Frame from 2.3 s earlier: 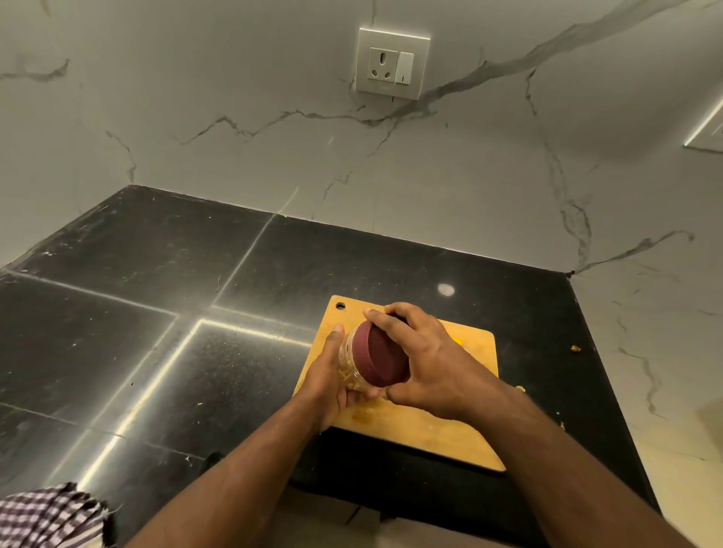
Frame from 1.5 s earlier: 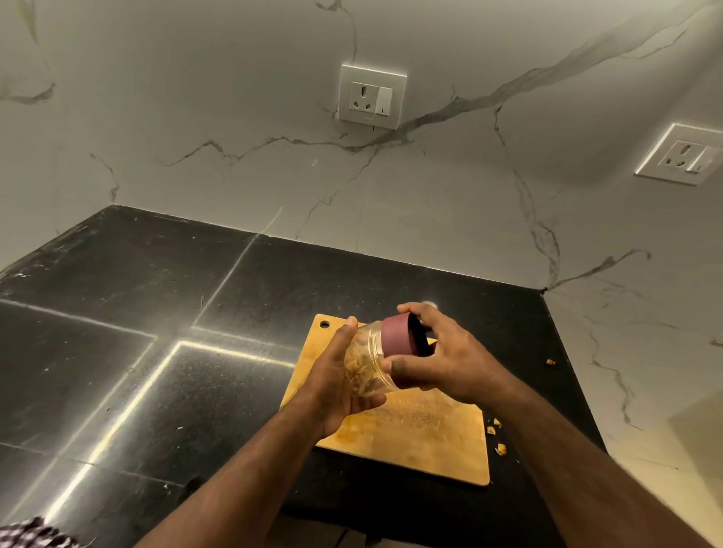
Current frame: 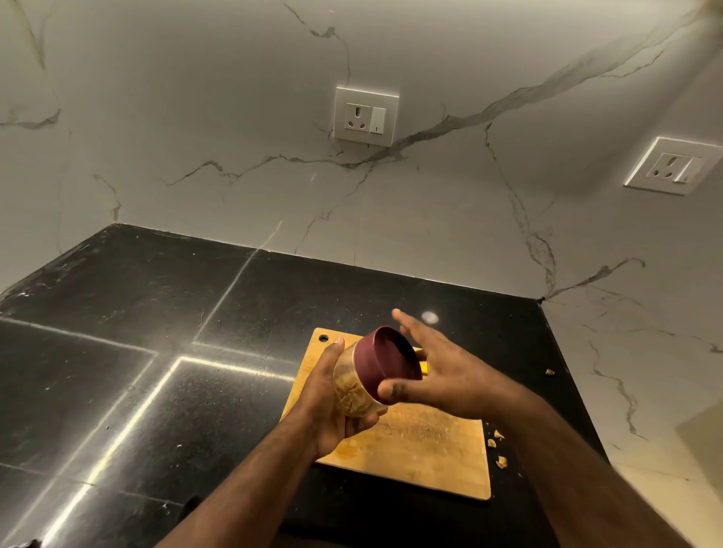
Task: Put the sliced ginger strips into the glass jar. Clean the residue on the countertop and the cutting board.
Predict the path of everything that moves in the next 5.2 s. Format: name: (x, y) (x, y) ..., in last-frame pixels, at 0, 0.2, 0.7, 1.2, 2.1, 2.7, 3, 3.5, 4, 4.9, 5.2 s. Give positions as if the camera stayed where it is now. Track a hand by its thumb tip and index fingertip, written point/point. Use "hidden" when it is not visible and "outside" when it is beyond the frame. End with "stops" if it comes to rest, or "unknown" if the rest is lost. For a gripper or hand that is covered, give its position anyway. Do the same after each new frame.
clear glass jar of ginger: (355, 381) (372, 353) (379, 313) stops
maroon jar lid: (389, 360) (398, 331) (380, 290) stops
yellow-handled knife: (424, 367) (424, 367) (424, 367) (397, 348) (432, 396) (417, 409) (410, 417) (413, 431) (405, 416) (423, 384) (425, 383)
left hand: (345, 338)/(379, 375) (341, 342)/(358, 365) (341, 398)/(345, 398) (369, 389)/(373, 392) (400, 390)/(403, 398) (387, 380)/(390, 384) (374, 362)/(376, 366) (356, 348)/(357, 350) (322, 391)/(330, 363) (367, 380)/(371, 348) (360, 368)/(370, 351)
right hand: (377, 382)/(391, 320) (382, 346)/(410, 295) (370, 309)/(389, 273) (410, 364)/(404, 360) (399, 411)/(394, 400) (387, 426)/(386, 414) (383, 434)/(382, 421) (389, 451)/(389, 437) (386, 432)/(387, 424) (404, 405)/(401, 392) (405, 400)/(402, 393)

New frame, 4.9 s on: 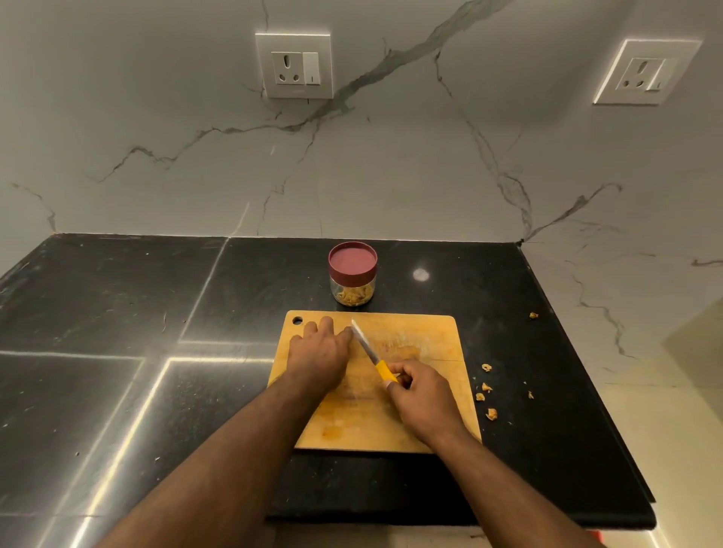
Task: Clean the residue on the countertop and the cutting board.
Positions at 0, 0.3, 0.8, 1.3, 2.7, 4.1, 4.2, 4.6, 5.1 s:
yellow-handled knife: (381, 365) (382, 365) (402, 370) (411, 377) (411, 370) outside outside outside outside
wooden cutting board: (371, 379) (371, 379) (371, 379) (371, 379) (369, 374) outside outside outside outside
left hand: (347, 356)/(348, 323) (339, 345)/(348, 326) (302, 349)/(316, 333) (299, 355)/(303, 339) (285, 329)/(278, 344) outside outside outside outside
right hand: (386, 377)/(382, 364) (387, 371)/(384, 364) (410, 379)/(406, 378) (420, 386)/(415, 385) (426, 385)/(418, 380) outside outside outside outside

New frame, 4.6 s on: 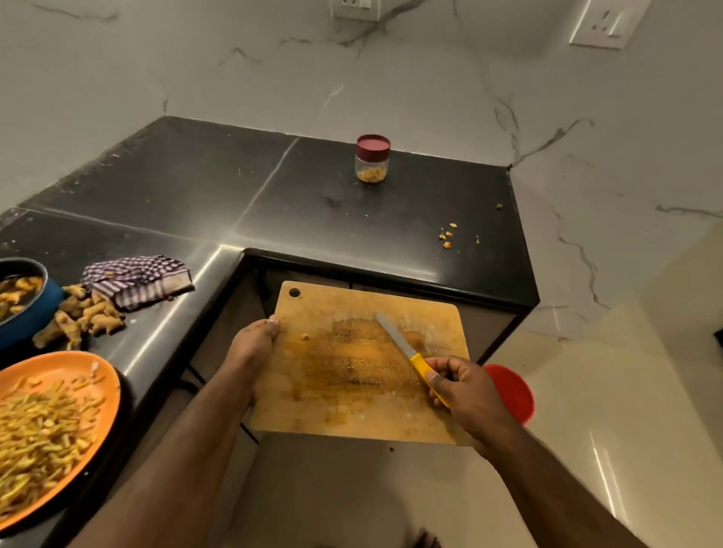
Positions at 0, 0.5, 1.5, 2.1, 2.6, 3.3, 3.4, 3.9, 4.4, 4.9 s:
yellow-handled knife: (415, 358) (532, 434) (563, 438) (560, 418) (548, 415) (556, 422) (546, 412) (557, 416) (555, 418) (621, 417)
wooden cutting board: (366, 362) (495, 420) (545, 413) (543, 406) (540, 411) (541, 412) (537, 414) (541, 418) (537, 414) (591, 418)
left hand: (276, 318)/(288, 329) (413, 374)/(423, 383) (527, 410)/(514, 408) (527, 408)/(515, 407) (521, 410)/(511, 409) (519, 409)/(507, 407) (515, 410)/(505, 409) (513, 412)/(502, 410) (513, 413)/(502, 411) (554, 414)/(545, 412)
right hand: (428, 372)/(421, 367) (544, 451)/(538, 445) (576, 447)/(568, 440) (569, 425)/(559, 419) (558, 424)/(550, 419) (566, 431)/(555, 427) (557, 424)/(547, 419) (563, 426)/(552, 420) (568, 430)/(562, 424) (627, 428)/(621, 423)

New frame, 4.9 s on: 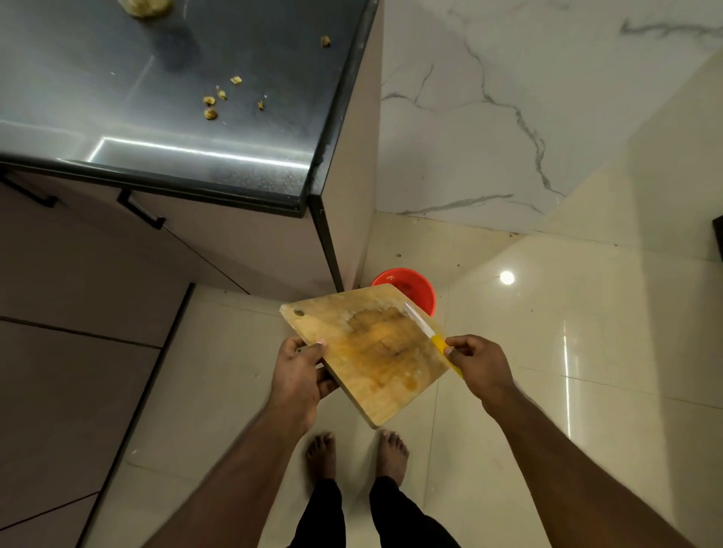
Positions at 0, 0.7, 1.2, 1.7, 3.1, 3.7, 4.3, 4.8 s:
yellow-handled knife: (436, 339) (436, 288) (272, 250) (72, 227) (77, 63) stops
wooden cutting board: (371, 346) (354, 322) (209, 288) (31, 264) (64, 77) stops
left hand: (323, 342)/(321, 337) (235, 318)/(247, 308) (19, 298)/(45, 280) outside outside (44, 47)/(51, 26) (177, 53)/(185, 34) (181, 56)/(190, 43)
right hand: (448, 349)/(446, 343) (457, 308)/(448, 300) (283, 262)/(280, 262) (73, 232)/(78, 220) (128, 66)/(139, 59) (95, 68)/(116, 48) (234, 83)/(253, 55) (296, 14)/outside

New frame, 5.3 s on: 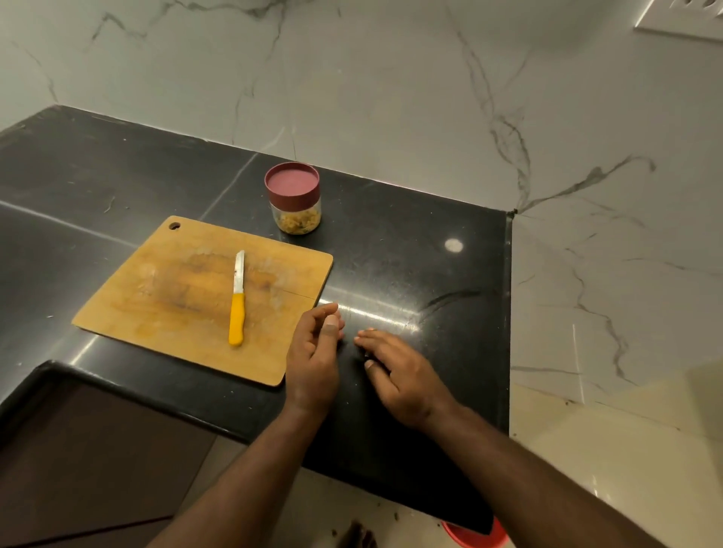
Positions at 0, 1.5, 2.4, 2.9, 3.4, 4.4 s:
small ginger scraps: hidden (355, 384) (342, 438) (331, 482) (320, 490) hidden
left hand: (332, 319)/(339, 307) (303, 502)/(330, 510) (328, 449)/(367, 469) (329, 447)/(366, 472) (321, 446)/(356, 469) outside
right hand: (371, 360)/(358, 335) (347, 362)/(325, 351) (354, 385)/(336, 363) (344, 435)/(318, 415) (338, 438)/(315, 415) outside

